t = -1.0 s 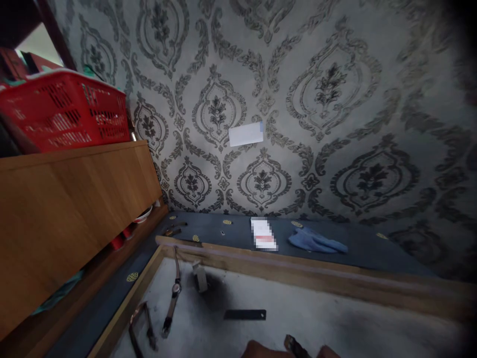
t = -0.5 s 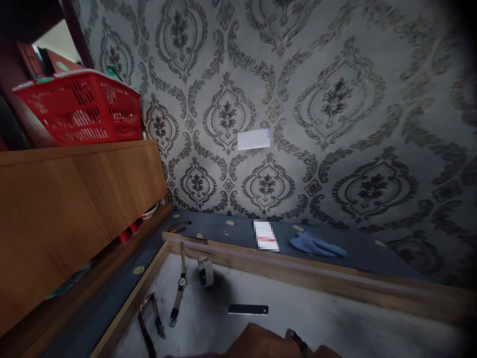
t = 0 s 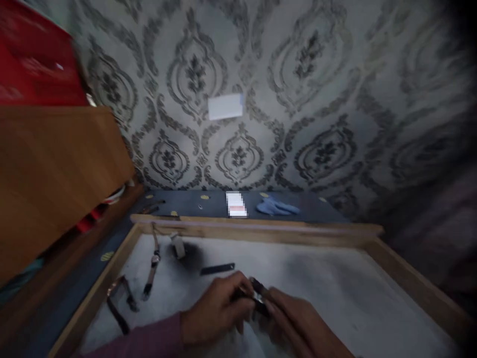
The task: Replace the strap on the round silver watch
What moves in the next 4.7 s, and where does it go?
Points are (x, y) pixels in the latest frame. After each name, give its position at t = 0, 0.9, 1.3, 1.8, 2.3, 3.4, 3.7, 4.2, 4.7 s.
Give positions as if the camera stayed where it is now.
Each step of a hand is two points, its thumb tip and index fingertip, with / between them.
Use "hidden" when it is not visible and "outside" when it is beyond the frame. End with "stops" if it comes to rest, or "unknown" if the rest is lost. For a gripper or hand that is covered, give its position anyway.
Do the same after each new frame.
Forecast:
left hand: (259, 302)/(250, 304) (256, 295)/(253, 307) (256, 293)/(255, 304) (256, 293)/(254, 303) (259, 298)/(257, 306) (258, 296)/(256, 303) (258, 296)/(256, 305) (258, 302)/(255, 310) (264, 309)/(259, 313)
right hand: (264, 301)/(263, 324) (273, 305)/(274, 328) (273, 304)/(270, 322) (271, 300)/(277, 323) (270, 302)/(266, 318) (272, 300)/(283, 326) (271, 301)/(283, 327) (272, 309)/(289, 331) (272, 310)/(279, 332)

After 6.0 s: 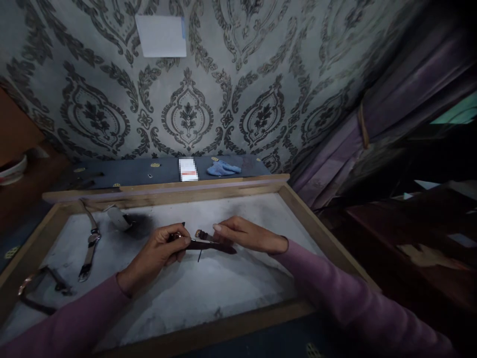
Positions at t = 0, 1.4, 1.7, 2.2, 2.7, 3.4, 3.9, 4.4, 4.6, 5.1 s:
round watch with dark brown strap: (189, 243) (193, 247) (193, 246) (192, 247) (190, 241) (183, 232) stops
left hand: (193, 237)/(188, 248) (196, 247)/(194, 253) (195, 248)/(195, 254) (194, 249)/(193, 254) (192, 241)/(191, 248) (187, 232)/(181, 242) stops
right hand: (212, 227)/(221, 249) (205, 247)/(211, 262) (205, 248)/(212, 262) (203, 249)/(207, 264) (207, 246)/(210, 258) (202, 226)/(198, 232) (202, 229)/(209, 248) (199, 235)/(199, 254) (198, 236)/(196, 253) (198, 239)/(194, 255)

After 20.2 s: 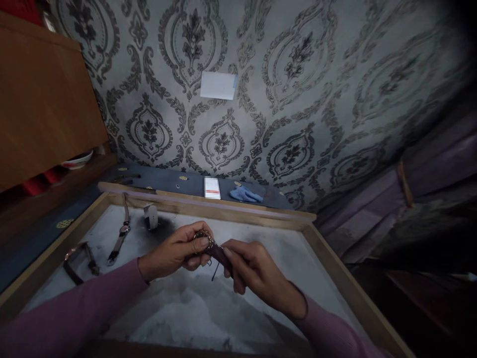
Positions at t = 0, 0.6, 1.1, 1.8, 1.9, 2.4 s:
left hand: (214, 238)/(208, 243) (214, 237)/(208, 243) (213, 239)/(208, 245) (213, 244)/(207, 248) (213, 245)/(207, 249) (212, 248)/(205, 249)

